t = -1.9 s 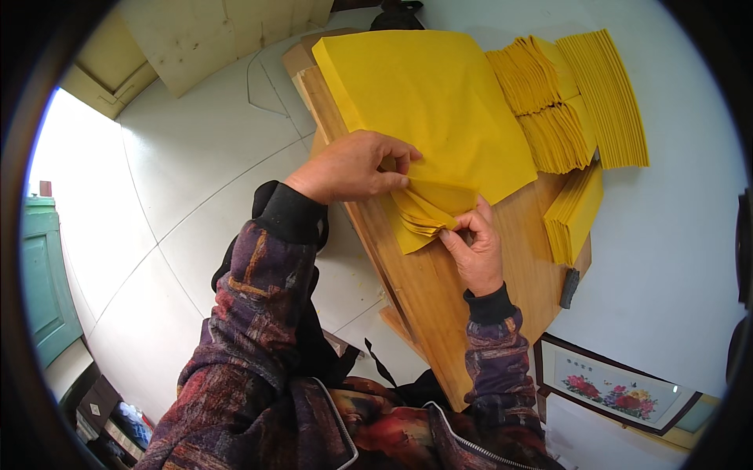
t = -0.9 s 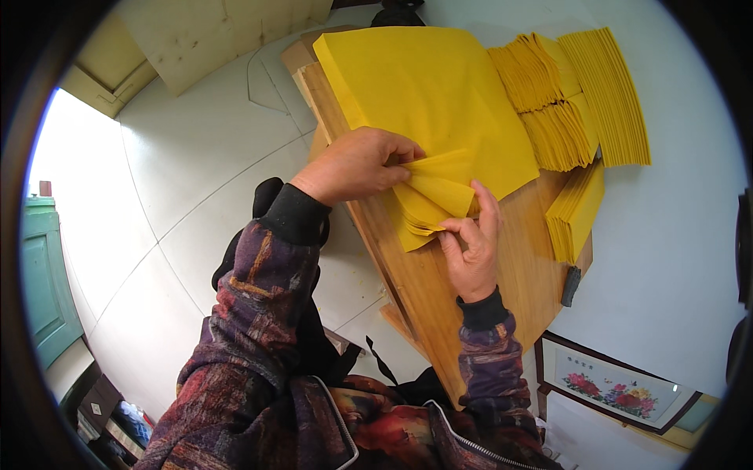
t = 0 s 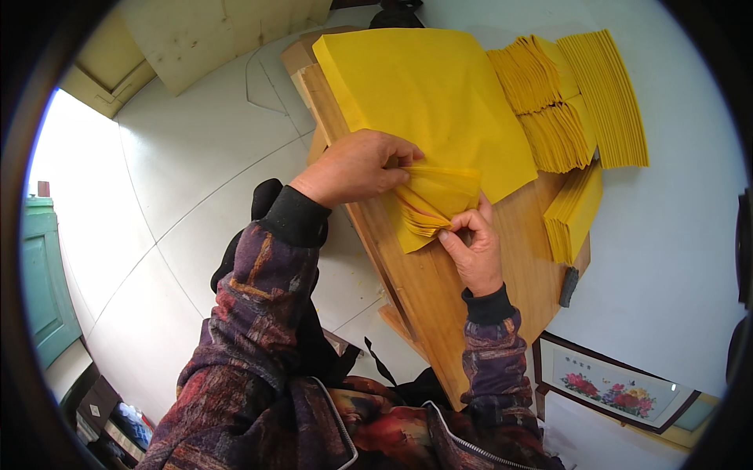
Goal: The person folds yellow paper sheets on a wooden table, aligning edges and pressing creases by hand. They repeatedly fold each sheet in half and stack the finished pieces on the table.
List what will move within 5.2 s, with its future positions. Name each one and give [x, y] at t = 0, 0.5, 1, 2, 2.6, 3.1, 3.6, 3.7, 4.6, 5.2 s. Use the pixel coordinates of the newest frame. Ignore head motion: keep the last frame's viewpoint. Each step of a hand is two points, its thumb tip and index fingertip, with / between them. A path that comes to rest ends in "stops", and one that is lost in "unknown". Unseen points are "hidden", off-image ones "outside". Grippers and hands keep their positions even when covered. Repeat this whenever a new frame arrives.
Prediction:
left hand: [403, 176]/[411, 160] [400, 176]/[399, 170] [395, 189]/[395, 174] [396, 194]/[396, 175] [399, 192]/[393, 177] [401, 191]/[392, 180] [404, 189]/[393, 182] [404, 189]/[393, 182] [401, 188]/[401, 173] [406, 178]/[411, 164]
right hand: [440, 233]/[452, 231] [442, 232]/[453, 232] [442, 231]/[453, 232] [443, 230]/[453, 230] [443, 230]/[454, 230] [443, 229]/[452, 227] [444, 240]/[467, 213] [443, 242]/[461, 219] [433, 247]/[444, 202] [433, 243]/[437, 231]

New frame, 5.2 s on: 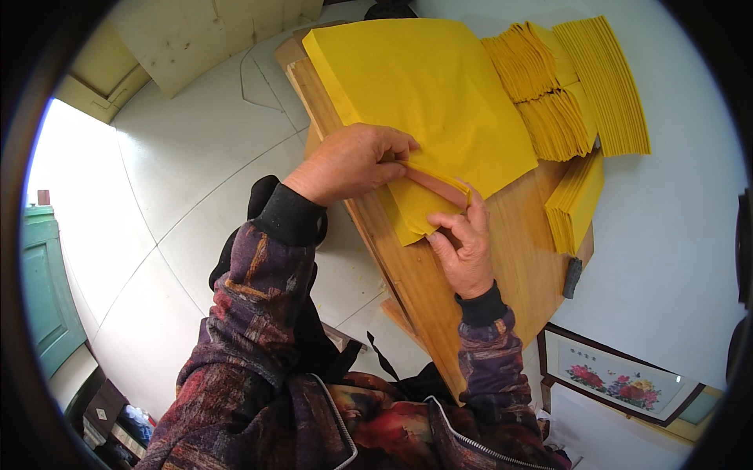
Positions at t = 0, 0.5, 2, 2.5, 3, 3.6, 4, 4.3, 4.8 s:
right hand: [431, 235]/[434, 222] [440, 226]/[439, 221] [437, 237]/[440, 223] [438, 233]/[440, 223] [438, 230]/[439, 224] [437, 232]/[440, 228] [439, 229]/[443, 225] [444, 220]/[450, 220] [436, 228]/[443, 220]

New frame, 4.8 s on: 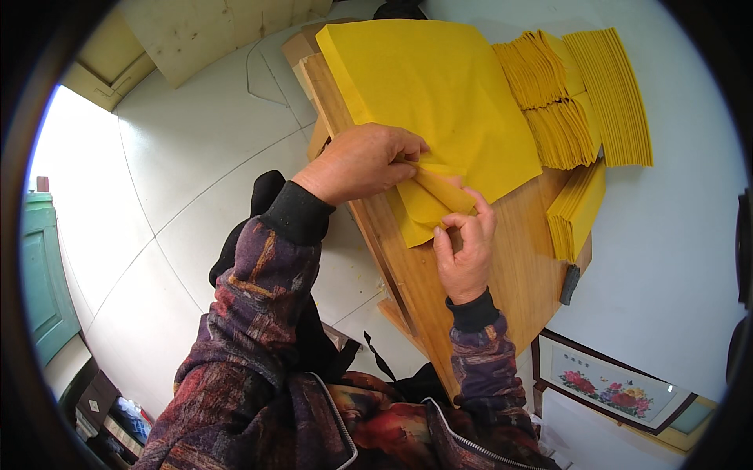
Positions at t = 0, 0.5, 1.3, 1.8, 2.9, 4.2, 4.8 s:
thin bunch of yellow paper sheets: [429, 108] [429, 109] [430, 108] [428, 109] [430, 109] [492, 292] [494, 293]
right hand: [440, 231]/[449, 223] [442, 226]/[449, 226] [441, 223]/[453, 225] [439, 220]/[453, 223] [452, 210]/[470, 192] [473, 362]/[484, 363] [474, 361]/[481, 363]

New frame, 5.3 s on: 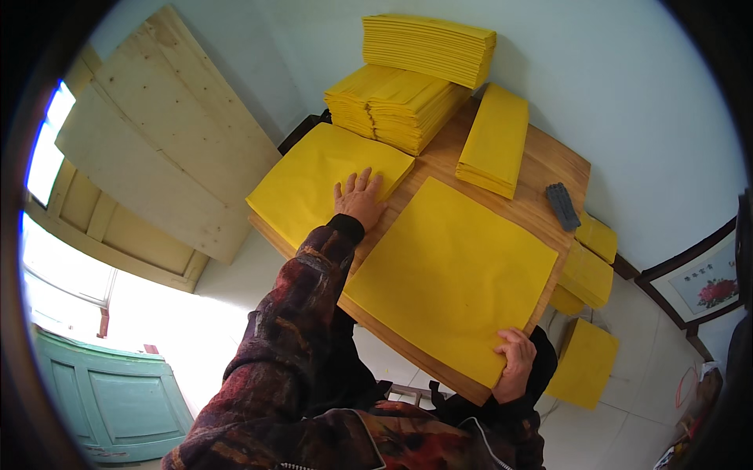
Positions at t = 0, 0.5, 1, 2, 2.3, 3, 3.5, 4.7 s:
thin bunch of yellow paper sheets: [453, 273] [456, 273] [456, 273] [456, 290] [461, 294] [445, 283] [445, 283] [458, 289]
left hand: [383, 204]/[377, 178] [390, 199]/[381, 175] [394, 190]/[387, 167] [404, 319]/[409, 290] [401, 322]/[404, 289] [438, 371]/[451, 340] [442, 363]/[456, 333] [365, 283]/[358, 257]
right hand: [491, 353]/[501, 351] [492, 353]/[500, 351] [491, 355]/[500, 351] [513, 373]/[509, 366] [513, 349]/[515, 342] [504, 234]/[513, 226] [506, 236]/[514, 228] [510, 357]/[516, 353]

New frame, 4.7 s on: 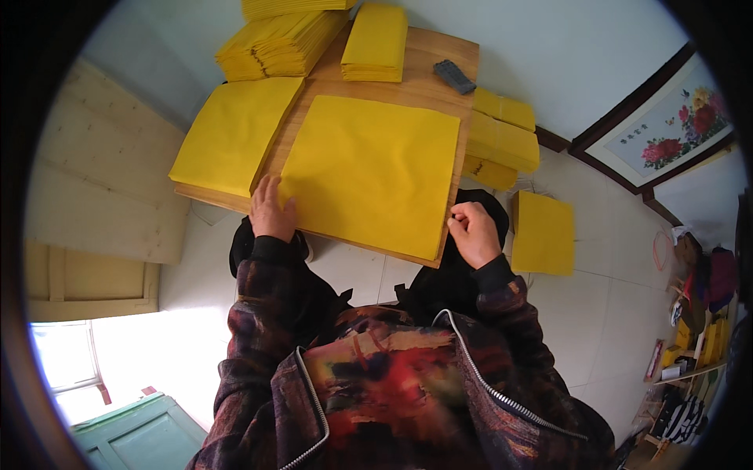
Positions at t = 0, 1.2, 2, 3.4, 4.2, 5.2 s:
left hand: [290, 200]/[277, 179] [274, 195]/[267, 182] [275, 205]/[268, 181] [272, 202]/[268, 181] [307, 181]/[301, 157] [359, 266]/[363, 240]
right hand: [451, 220]/[456, 214] [443, 233]/[448, 221] [430, 239]/[428, 228] [401, 230]/[396, 204] [401, 235]/[397, 207] [449, 178]/[450, 164]

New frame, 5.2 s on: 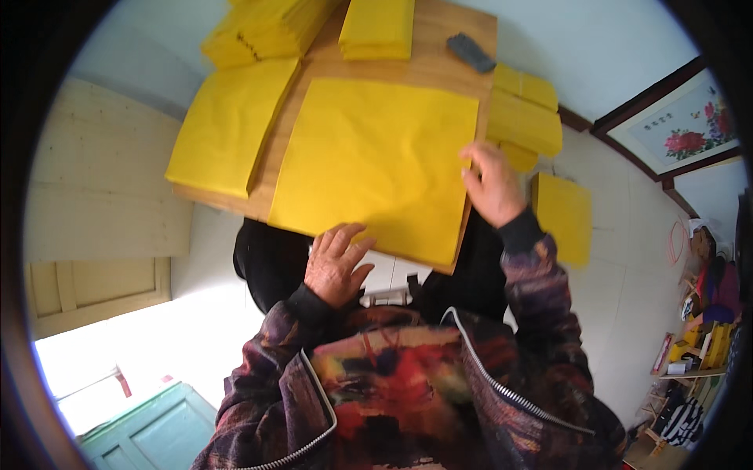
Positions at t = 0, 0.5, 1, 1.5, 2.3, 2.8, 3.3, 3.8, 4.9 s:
left hand: [367, 267]/[371, 242] [367, 249]/[370, 229] [368, 244]/[370, 225] [369, 244]/[371, 228] [371, 259]/[373, 231] [381, 255]/[379, 232] [375, 251]/[374, 226] [375, 248]/[374, 223] [354, 238]/[353, 213]
right hand: [465, 171]/[466, 156] [440, 177]/[438, 161] [436, 192]/[434, 179] [435, 200]/[432, 187] [424, 166]/[421, 149] [399, 168]/[392, 143] [404, 207]/[398, 177] [424, 232]/[421, 206] [408, 253]/[406, 238]

